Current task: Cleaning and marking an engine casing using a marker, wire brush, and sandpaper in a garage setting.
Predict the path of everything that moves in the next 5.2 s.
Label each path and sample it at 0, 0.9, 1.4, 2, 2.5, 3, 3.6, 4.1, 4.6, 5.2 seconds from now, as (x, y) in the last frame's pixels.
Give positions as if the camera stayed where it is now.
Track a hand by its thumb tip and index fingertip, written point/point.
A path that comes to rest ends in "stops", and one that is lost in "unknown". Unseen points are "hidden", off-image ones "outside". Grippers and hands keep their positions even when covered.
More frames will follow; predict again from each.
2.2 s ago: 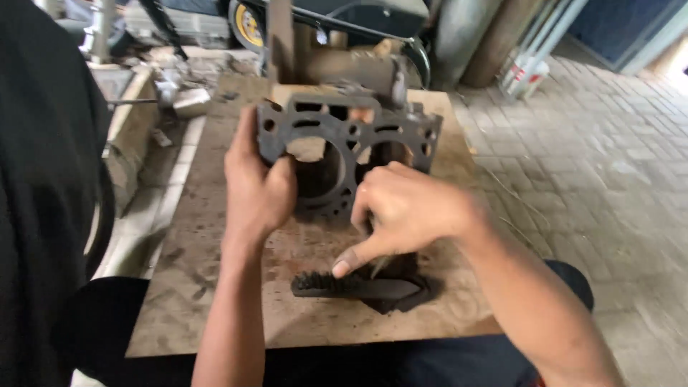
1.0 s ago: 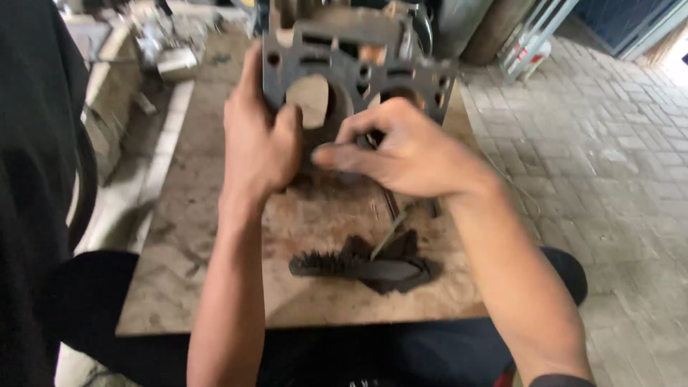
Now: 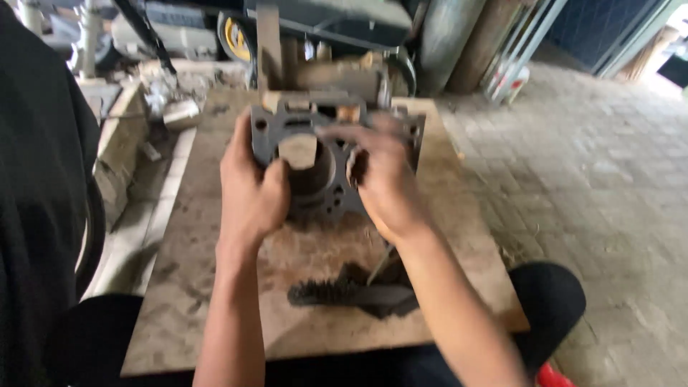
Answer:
two-cylinder engine block: (331, 118) (335, 118) (330, 118) (333, 126) (330, 127) (330, 136) (328, 135) (326, 134) (324, 143) (330, 137)
folded sandpaper strip: (353, 167) (359, 181) (355, 194) (351, 206) hidden hidden (448, 165) (447, 206) (434, 229) (382, 193)
left hand: (274, 171)/(258, 114) (275, 168)/(264, 112) (272, 161)/(261, 102) (271, 178)/(262, 118) (270, 177)/(271, 137) (271, 190)/(267, 135) (267, 188)/(263, 125) (263, 195)/(255, 129) (262, 208)/(252, 140) (267, 195)/(257, 130)
right hand: (410, 137)/(360, 113) (340, 200)/(332, 112) (302, 226)/(317, 119) (331, 316)/(303, 203) (318, 288)/(297, 165) (322, 266)/(326, 131) (447, 184)/(508, 147) (456, 220)/(502, 171) (437, 240)/(464, 200) (324, 276)/(358, 209)

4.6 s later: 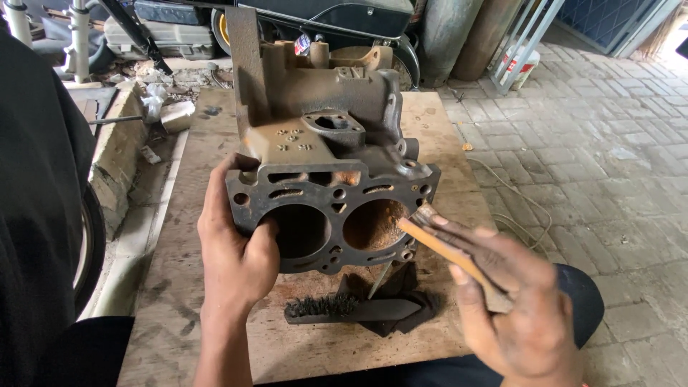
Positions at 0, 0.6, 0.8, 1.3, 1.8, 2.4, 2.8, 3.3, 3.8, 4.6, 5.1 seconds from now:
two-cylinder engine block: (327, 156) (333, 151) (328, 151) (335, 155) (332, 155) (335, 155) (336, 152) (333, 149) (335, 150) (335, 145) (333, 142)
folded sandpaper strip: (451, 258) (391, 207) (390, 218) (427, 234) (450, 243) (408, 246) (406, 252) (420, 242) (477, 224) (399, 221) (380, 201)
thin silver rod tool: (381, 279) (381, 279) (381, 279) (381, 279) (381, 279) (381, 279) (389, 262) (387, 259) (427, 239) hidden hidden
left hand: (259, 229)/(246, 155) (264, 216)/(251, 145) (264, 216)/(255, 147) (263, 198)/(236, 137) (263, 187)/(258, 128) (265, 192)/(264, 139) (265, 189)/(257, 125) (266, 197)/(268, 142) (264, 198)/(269, 136) (267, 205)/(255, 131) (267, 209)/(253, 140)
right hand: (454, 268)/(487, 229) (329, 299)/(365, 225) (329, 325)/(359, 232) (318, 321)/(367, 265) (450, 249)/(446, 236) (403, 256)/(401, 234) (398, 260)/(397, 247) (416, 259)/(417, 245) (492, 232)/(500, 214) (373, 275)/(367, 196) (359, 298)/(387, 251)

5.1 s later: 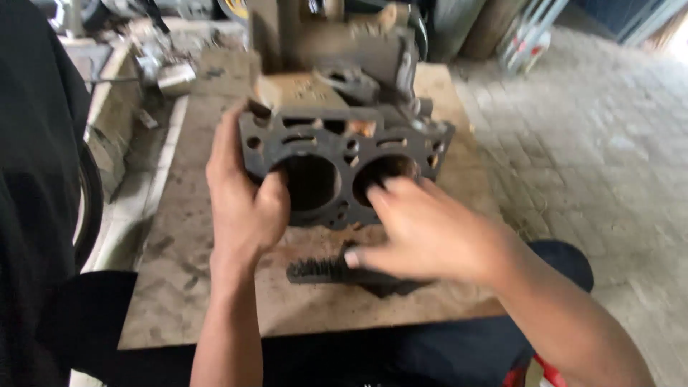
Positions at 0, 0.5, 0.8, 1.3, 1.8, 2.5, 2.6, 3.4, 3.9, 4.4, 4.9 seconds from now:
two-cylinder engine block: (339, 113) (339, 118) (342, 119) (341, 123) (341, 123) (341, 118) (346, 126) (343, 121) (340, 120) (335, 131) (340, 119)
folded sandpaper strip: (383, 177) (390, 191) (393, 187) (384, 183) (383, 200) (377, 182) (376, 183) (368, 191) (362, 198) (362, 191) (362, 184)
right hand: (358, 272)/(387, 227) (372, 289)/(390, 194) (379, 290)/(399, 194) (379, 274)/(399, 204) (386, 312)/(377, 209) (372, 280)/(395, 221) (364, 303)/(388, 223) (335, 310)/(371, 203) (321, 306)/(347, 197) (303, 277)/(342, 207) (353, 259)/(361, 171)

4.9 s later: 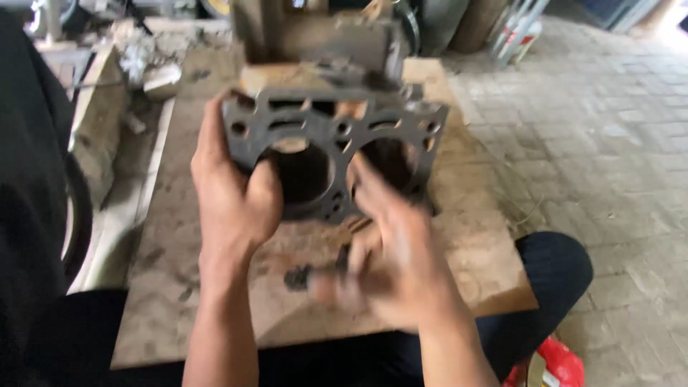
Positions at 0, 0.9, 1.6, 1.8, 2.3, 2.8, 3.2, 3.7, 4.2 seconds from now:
wire brush: (306, 279) (306, 279) (306, 279) (306, 279) (306, 279) (306, 279) (306, 279) (349, 273) (376, 270)
folded sandpaper strip: (355, 172) (354, 177) (366, 189) (369, 192) (394, 168) (477, 202) (470, 210) stops
left hand: (252, 164)/(242, 94) (254, 163)/(230, 91) (257, 172)/(252, 105) (260, 170)/(251, 101) (261, 170)/(251, 96) (267, 187)/(249, 112) (269, 188)/(253, 114) (261, 153)/(263, 95) (255, 170)/(248, 92)
right hand: (347, 249)/(353, 159) (328, 284)/(357, 159) (301, 255)/(344, 195) (300, 273)/(358, 184) (381, 242)/(390, 175) (493, 230)/(488, 203) (440, 240)/(440, 211) (368, 288)/(369, 258) (397, 298)/(390, 264)

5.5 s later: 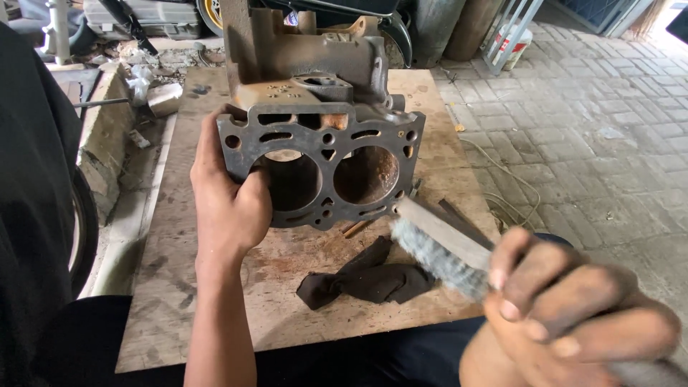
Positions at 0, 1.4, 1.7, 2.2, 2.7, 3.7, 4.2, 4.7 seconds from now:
wire brush: (473, 263) (368, 199) (372, 204) (382, 192) (377, 192) (363, 182) (371, 190) (364, 186)
left hand: (251, 178)/(238, 106) (250, 178)/(229, 109) (252, 175)/(235, 106) (259, 171)/(253, 110) (252, 172)/(243, 108) (246, 169)/(233, 112) (250, 164)/(211, 102) (245, 166)/(236, 104)
right hand: (593, 361)/(566, 346) (356, 242)/(349, 258) (377, 258)/(367, 267) (379, 180)/(354, 195) (384, 233)/(377, 235) (394, 208)/(385, 207) (360, 183)/(344, 185) (388, 211)/(375, 219)

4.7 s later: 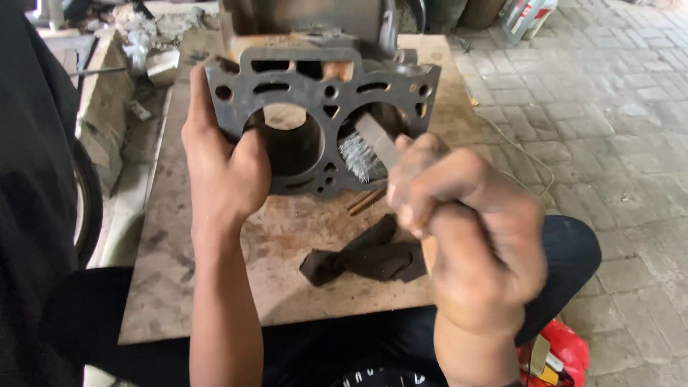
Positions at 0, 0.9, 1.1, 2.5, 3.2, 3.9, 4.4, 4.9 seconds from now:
two-cylinder engine block: (318, 86) (323, 112) (325, 119) (332, 109) (329, 98) (325, 96) (323, 95) (312, 94)
wire brush: (376, 148) (379, 151) (386, 158) (513, 283) (464, 294) (495, 271) (382, 301) (350, 277)
left hand: (244, 131)/(233, 60) (247, 130)/(221, 47) (247, 121)/(235, 73) (264, 171)/(243, 91) (266, 176)/(242, 99) (264, 173)/(239, 96) (257, 161)/(239, 83) (245, 131)/(225, 55)
right hand: (402, 180)/(387, 189) (407, 209)/(387, 206) (386, 144)/(359, 160) (596, 349)/(583, 359) (443, 293)/(420, 249) (385, 238)/(385, 178) (279, 331)/(289, 325) (275, 289)/(261, 274)

